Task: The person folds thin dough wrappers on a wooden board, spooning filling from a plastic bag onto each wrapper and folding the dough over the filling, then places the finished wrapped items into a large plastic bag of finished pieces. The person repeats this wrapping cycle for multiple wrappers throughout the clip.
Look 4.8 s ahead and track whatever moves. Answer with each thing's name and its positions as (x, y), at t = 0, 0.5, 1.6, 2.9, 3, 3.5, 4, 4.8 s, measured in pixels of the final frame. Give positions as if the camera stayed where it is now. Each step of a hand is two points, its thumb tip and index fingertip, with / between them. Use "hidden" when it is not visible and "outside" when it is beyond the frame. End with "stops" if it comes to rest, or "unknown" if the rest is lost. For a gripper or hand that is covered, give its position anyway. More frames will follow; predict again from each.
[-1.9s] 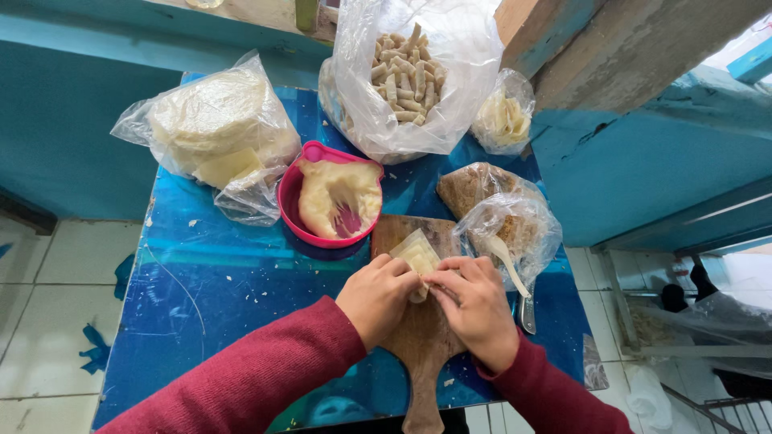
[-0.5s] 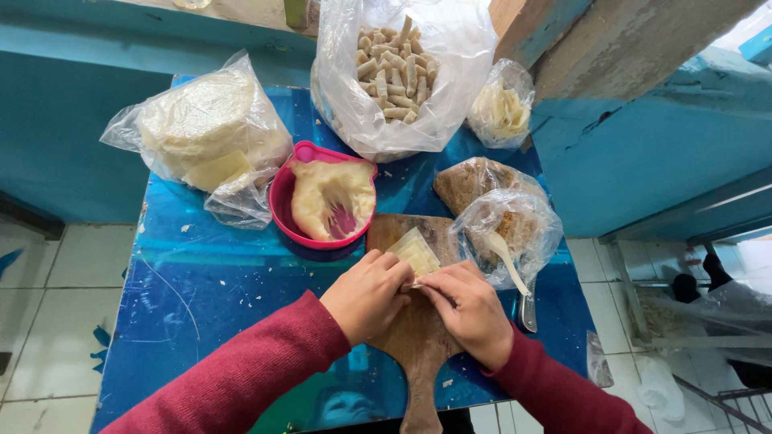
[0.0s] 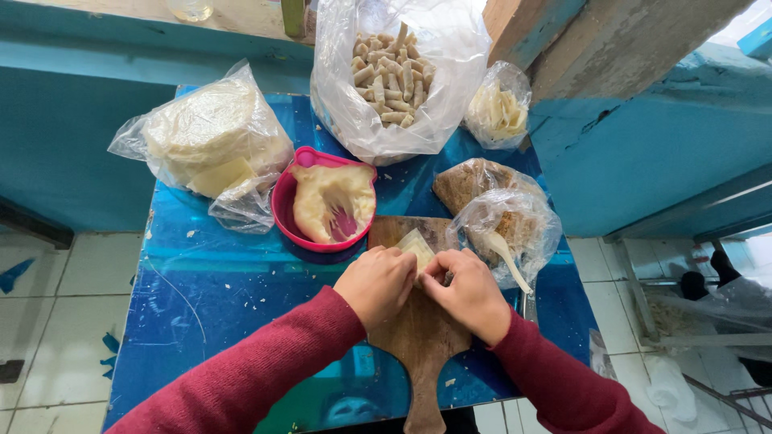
thin dough wrapper: (416, 254) (417, 252) (421, 244) stops
left hand: (411, 278)/(405, 275) (392, 278)/(404, 272) (408, 269)/(408, 262) (405, 271)/(411, 263) (403, 272)/(411, 261) (401, 278)/(412, 262) (406, 263)/(412, 254) (404, 267)/(412, 255)
right hand: (424, 278)/(431, 276) (436, 284)/(420, 272) (435, 269)/(431, 263) (435, 263)/(436, 259) (437, 262)/(431, 251) (439, 264)/(434, 257) (436, 259)/(431, 254) (432, 254)/(429, 249)

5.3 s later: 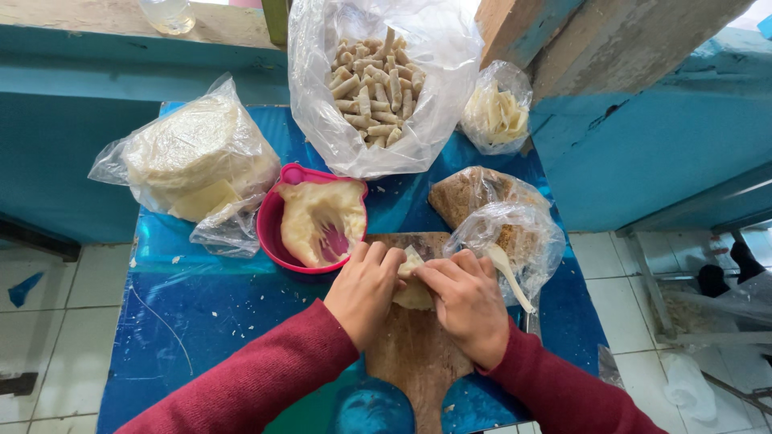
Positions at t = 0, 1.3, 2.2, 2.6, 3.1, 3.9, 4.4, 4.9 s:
white plastic spoon: (509, 274) (527, 278) (530, 259) (531, 263) (472, 284) (472, 300) (495, 280) (495, 280)
thin dough wrapper: (410, 266) (451, 117) hidden hidden hidden hidden hidden hidden
left hand: (399, 281)/(401, 258) (447, 119)/(455, 95) (396, 294)/(382, 284) (391, 305)/(383, 287) (391, 304)/(383, 291) (390, 303)/(390, 285) (406, 307)/(408, 284) (398, 310)/(409, 284)
right hand: (430, 286)/(415, 271) (532, 309)/(537, 283) (554, 255)/(545, 254) (562, 257)/(551, 257) (510, 282)/(496, 277) (487, 337)/(491, 330) (456, 330)/(457, 316) (426, 315)/(425, 307)

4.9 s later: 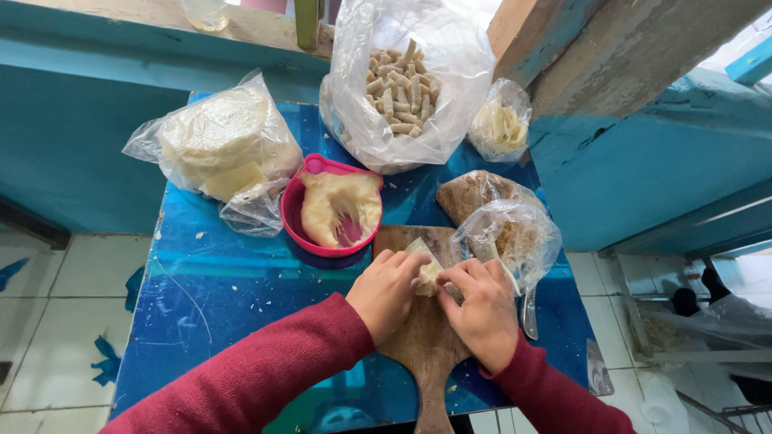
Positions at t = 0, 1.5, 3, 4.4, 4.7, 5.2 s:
thin dough wrapper: (423, 269) (423, 259) (426, 251) stops
left hand: (415, 284)/(427, 261) (400, 290)/(414, 280) (407, 271)/(416, 261) (408, 267)/(415, 257) (402, 279)/(413, 267) (412, 274)/(415, 266)
right hand: (441, 290)/(440, 281) (437, 280)/(435, 274) (437, 265)/(434, 257) (436, 262)/(430, 253) (439, 272)/(435, 269) (442, 266)/(435, 262)

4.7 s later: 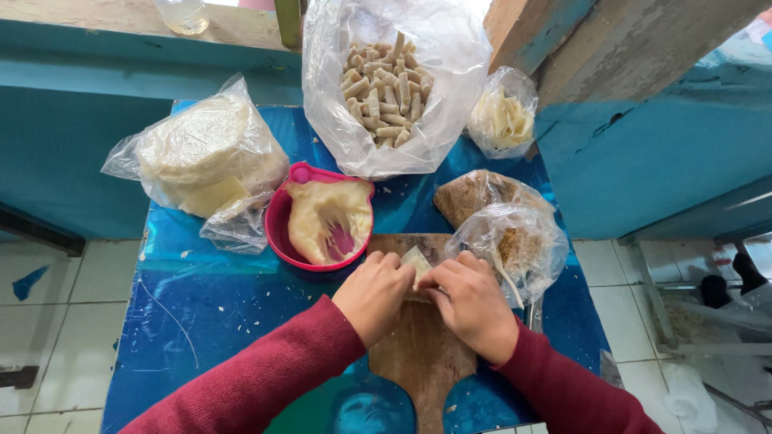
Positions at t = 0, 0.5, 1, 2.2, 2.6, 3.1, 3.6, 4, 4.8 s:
white plastic spoon: (505, 275) (505, 275) (505, 275) (516, 279) (522, 272) (532, 253) (533, 259) (494, 270) (493, 283)
thin dough wrapper: (417, 269) (418, 269) (418, 268) (485, 191) hidden hidden hidden hidden hidden
thin dough wrapper: hidden hidden hidden (446, 312) (446, 312) (432, 295) (423, 289) (419, 290) (416, 292)
left hand: (392, 298)/(403, 286) (402, 294)/(405, 285) (396, 292)/(405, 280) (469, 210)/(465, 191) (481, 172)/(475, 135) (415, 301)/(406, 282) (401, 292)/(392, 278) (393, 291)/(389, 285) (397, 301)/(392, 293)
right hand: (430, 293)/(426, 289) (433, 286)/(426, 281) (428, 282)/(424, 277) (530, 339)/(540, 302) (544, 306)/(543, 287) (543, 252)/(538, 249) (573, 253)/(556, 258) (543, 270)/(526, 269) (505, 311)/(507, 308)

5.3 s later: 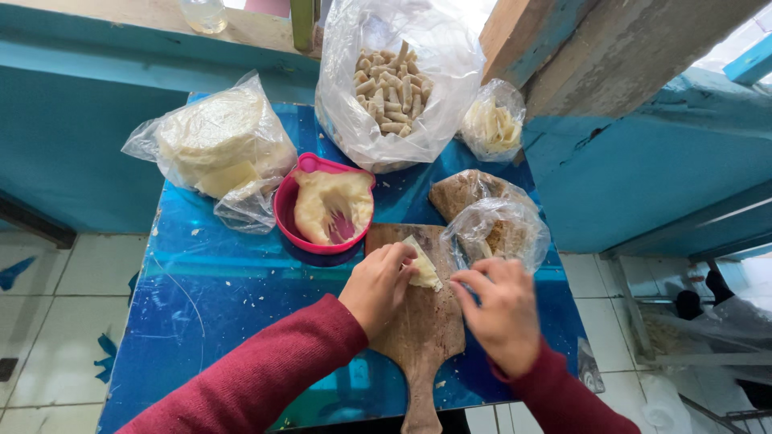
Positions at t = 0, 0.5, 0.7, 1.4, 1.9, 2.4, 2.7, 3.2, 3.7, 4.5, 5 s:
thin dough wrapper: (421, 265) (413, 263) (412, 263) (414, 256) (418, 247) (417, 243) (419, 240) (421, 243) (419, 238) stops
left hand: (413, 269)/(410, 258) (404, 274)/(408, 260) (404, 273)/(406, 259) (403, 281)/(407, 270) (406, 265)/(403, 260) (402, 255)/(406, 246) (399, 262)/(403, 258) (401, 256)/(410, 252) (400, 263)/(408, 254) (402, 254)/(407, 248) (401, 254)/(410, 243)
right hand: (454, 287)/(456, 279) (431, 280)/(436, 267) (429, 279)/(437, 256) (426, 278)/(423, 272) (425, 261)/(428, 261) (424, 258)/(432, 257) (437, 259)/(426, 253) (430, 256)/(431, 254) (432, 263)/(426, 253) (429, 252)/(426, 248) (431, 242)/(428, 240)

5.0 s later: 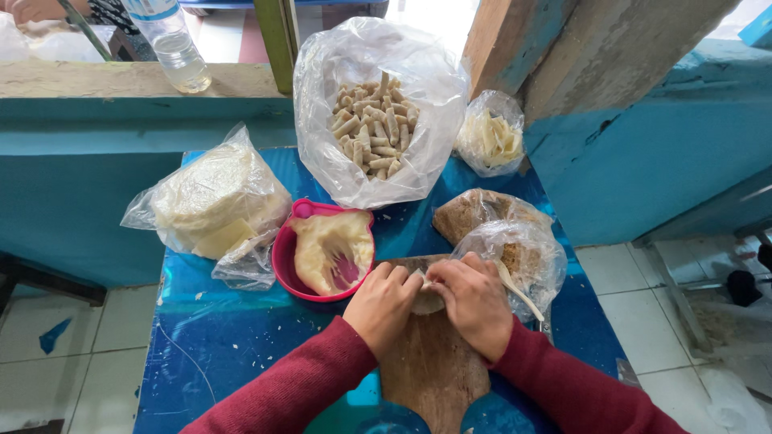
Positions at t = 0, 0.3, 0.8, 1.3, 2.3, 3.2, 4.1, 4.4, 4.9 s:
white plastic spoon: (515, 288) (515, 288) (515, 288) (515, 288) (521, 285) (534, 264) (438, 304) (430, 306) (496, 290)
left hand: (404, 300)/(413, 287) (405, 299)/(411, 286) (403, 296)/(413, 260) (418, 292)/(427, 266) (446, 299)/(436, 281) (406, 305)/(394, 299) (400, 306)/(399, 286) (398, 307)/(401, 282) (404, 306)/(412, 280)
right hand: (434, 285)/(430, 284) (433, 285)/(429, 283) (442, 292)/(426, 272) (449, 279)/(448, 251) (531, 305)/(532, 286) (549, 272)/(544, 265) (466, 320)/(454, 314) (463, 340)/(446, 327) (484, 329)/(490, 303)

